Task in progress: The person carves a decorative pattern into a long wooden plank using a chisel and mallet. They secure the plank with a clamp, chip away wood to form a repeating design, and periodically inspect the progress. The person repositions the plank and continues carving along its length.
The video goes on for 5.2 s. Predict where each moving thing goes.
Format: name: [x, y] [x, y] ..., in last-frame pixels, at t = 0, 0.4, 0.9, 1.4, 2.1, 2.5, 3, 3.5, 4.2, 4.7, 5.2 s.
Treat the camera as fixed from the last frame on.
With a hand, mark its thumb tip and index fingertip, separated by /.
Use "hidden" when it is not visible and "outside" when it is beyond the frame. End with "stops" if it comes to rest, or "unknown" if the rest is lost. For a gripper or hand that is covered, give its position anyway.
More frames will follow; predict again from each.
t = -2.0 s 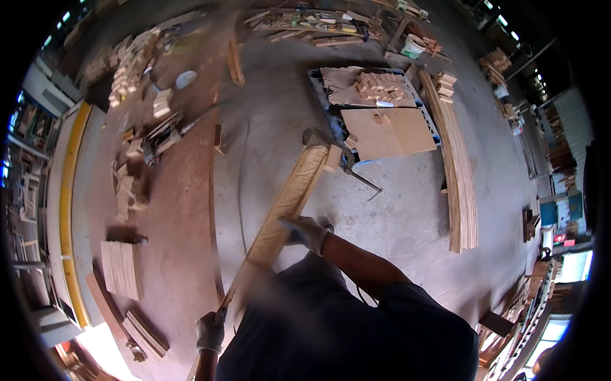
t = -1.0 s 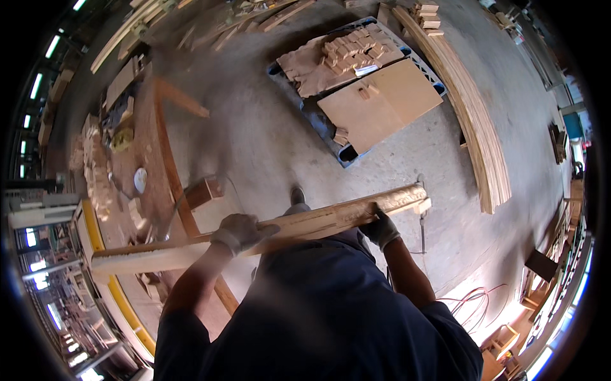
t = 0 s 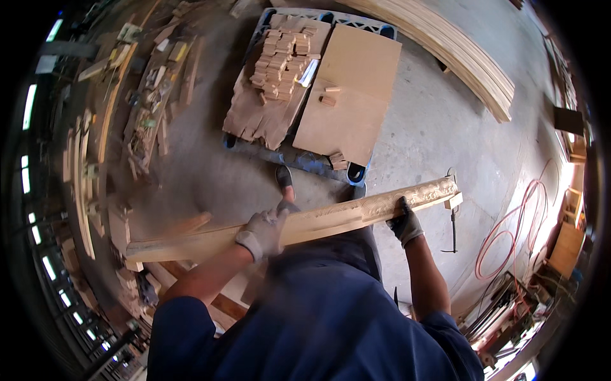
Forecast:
long carved wooden plank with end block: [301, 227] [282, 186] [301, 143] [313, 126] [316, 121] [316, 125] [312, 129] [316, 125] [316, 125] [316, 125] [321, 127]
large metal C-clamp: [453, 205] [435, 200] [415, 158] [403, 149] [391, 148] stops
left hand: [282, 248]/[282, 210] [267, 208]/[268, 172] [285, 162]/[288, 140] [295, 143]/[300, 123] [298, 136]/[303, 116] [297, 139]/[302, 119] [291, 136]/[295, 119] [303, 191]/[302, 180] [285, 235]/[285, 229] [301, 274]/[305, 274] [365, 145]/[367, 129]
right hand: [404, 198]/[395, 198] [373, 180]/[363, 180] [328, 231]/[343, 226] [327, 234]/[347, 225] [326, 230]/[347, 221] [327, 230]/[347, 222] [331, 230]/[351, 221] [333, 224]/[349, 218] [344, 266]/[350, 273] [350, 282]/[351, 284] [387, 179]/[392, 180]

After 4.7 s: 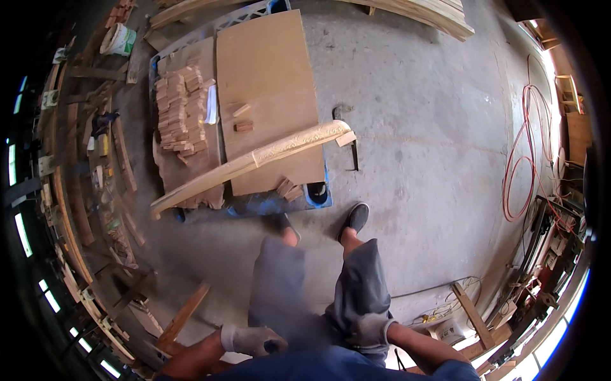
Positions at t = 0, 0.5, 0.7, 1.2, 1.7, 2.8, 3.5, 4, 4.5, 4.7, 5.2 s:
large metal C-clamp: [346, 139] [346, 139] [348, 141] [353, 140] [361, 147] [317, 157] [327, 147] [340, 142] stops
left hand: [276, 357]/[283, 353] [308, 155]/[303, 134] [310, 149]/[303, 125] [309, 151]/[305, 124] [293, 152]/[289, 127] [309, 117]/[305, 116] [312, 114]/[309, 114] [334, 110]/[321, 111] [334, 114]/[322, 115] stops
right hand: [346, 336]/[352, 332] [359, 175]/[367, 172] [356, 164]/[365, 161] [362, 147]/[366, 147] [382, 159]/[381, 164] [333, 160]/[334, 168] [332, 161]/[338, 169] [339, 155]/[337, 167] [341, 168]/[345, 167] stops

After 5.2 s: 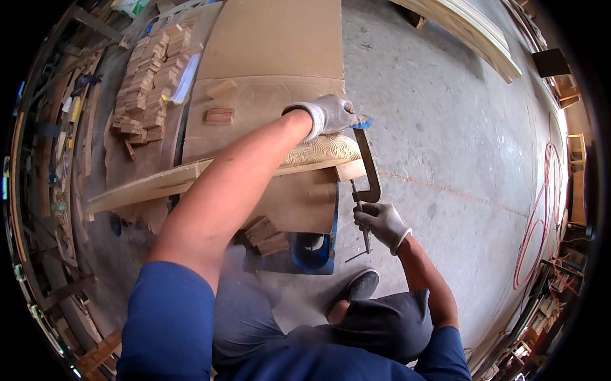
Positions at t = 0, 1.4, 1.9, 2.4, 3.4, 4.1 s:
long carved wooden plank with end block: [188, 176] [195, 175] [198, 174] [200, 173] [202, 172] [197, 175]
large metal C-clamp: [369, 171] [357, 179] [358, 180] [355, 180] [353, 176] [360, 176]
left hand: [369, 124]/[347, 126] [347, 122]/[345, 124] [357, 122]/[336, 122] [350, 117]/[334, 118] [347, 117]/[330, 118] [360, 120]/[337, 128]
right hand: [355, 217]/[357, 217] [358, 240]/[362, 247] [358, 237]/[365, 246] [356, 238]/[362, 248] [361, 227]/[360, 235] [358, 225]/[357, 235]

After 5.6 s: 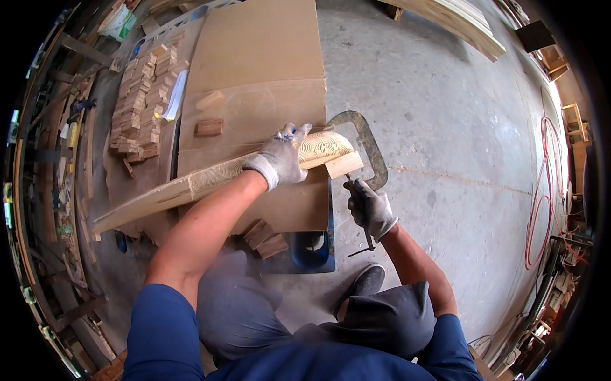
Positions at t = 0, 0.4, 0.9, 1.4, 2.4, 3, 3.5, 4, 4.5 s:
left hand: [302, 171]/[304, 124] [305, 170]/[314, 123] [305, 168]/[314, 122] [307, 171]/[313, 126] [332, 122]/[322, 131] [333, 117]/[321, 129] [334, 119]/[323, 131] [333, 117]/[322, 129] [330, 112]/[321, 119]
right hand: [359, 180]/[347, 189] [356, 181]/[342, 190] [355, 180]/[342, 189] [355, 181]/[341, 191] [350, 192]/[341, 204] [356, 207]/[345, 219] [348, 186]/[340, 198] [348, 210]/[348, 225] [367, 218]/[369, 242]

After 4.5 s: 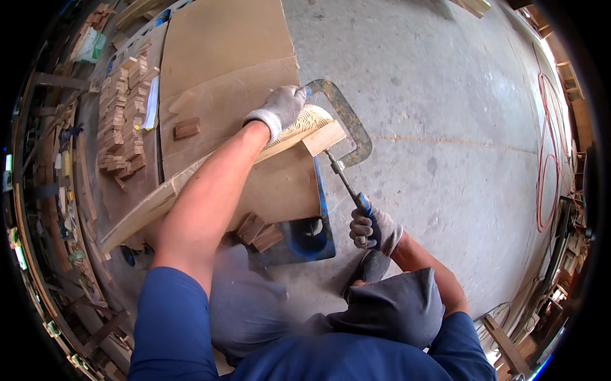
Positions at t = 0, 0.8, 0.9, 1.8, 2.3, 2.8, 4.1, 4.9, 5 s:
long carved wooden plank with end block: [180, 182] [179, 191] [179, 191] [172, 194] [176, 193] [175, 193] [180, 195] [187, 195] [188, 192]
large metal C-clamp: [358, 140] [351, 150] [354, 146] [360, 141] [358, 141] [363, 145] [361, 151] [395, 137] [398, 140]
left hand: [306, 89]/[299, 98] [327, 90]/[303, 107] [327, 96]/[306, 110] [321, 91]/[313, 114] [328, 86]/[304, 111] [330, 85]/[305, 112] [337, 109]/[318, 108] [273, 177]/[267, 128] [273, 176]/[269, 128]
right hand: [363, 195]/[368, 220] [352, 234]/[359, 202] [356, 229]/[360, 202] [363, 224]/[363, 199] [361, 225]/[361, 199] [367, 222]/[362, 206] [370, 218]/[377, 215] [377, 180]/[390, 162] [360, 171]/[369, 158]

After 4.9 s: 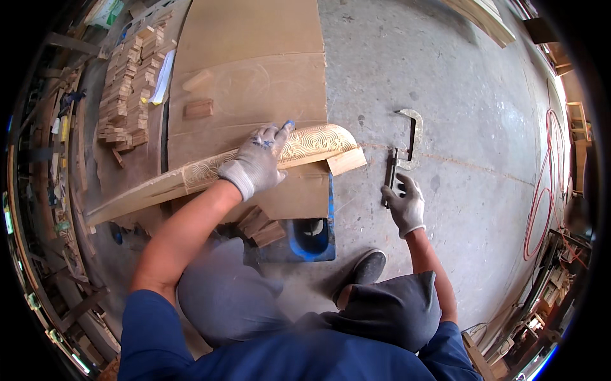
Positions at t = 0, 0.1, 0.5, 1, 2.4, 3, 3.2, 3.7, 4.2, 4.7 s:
left hand: [284, 172]/[286, 122] [284, 171]/[288, 122] [281, 178]/[294, 130] [280, 177]/[295, 129] [279, 172]/[292, 126] [279, 172]/[293, 127] [279, 172]/[293, 127] [282, 174]/[291, 129] [295, 175]/[286, 129] [326, 182]/[314, 129]
right hand: [384, 190]/[399, 175] [371, 180]/[379, 167] [347, 173]/[347, 156] [345, 172]/[345, 155] [342, 170]/[339, 177] [342, 167]/[337, 176] unknown

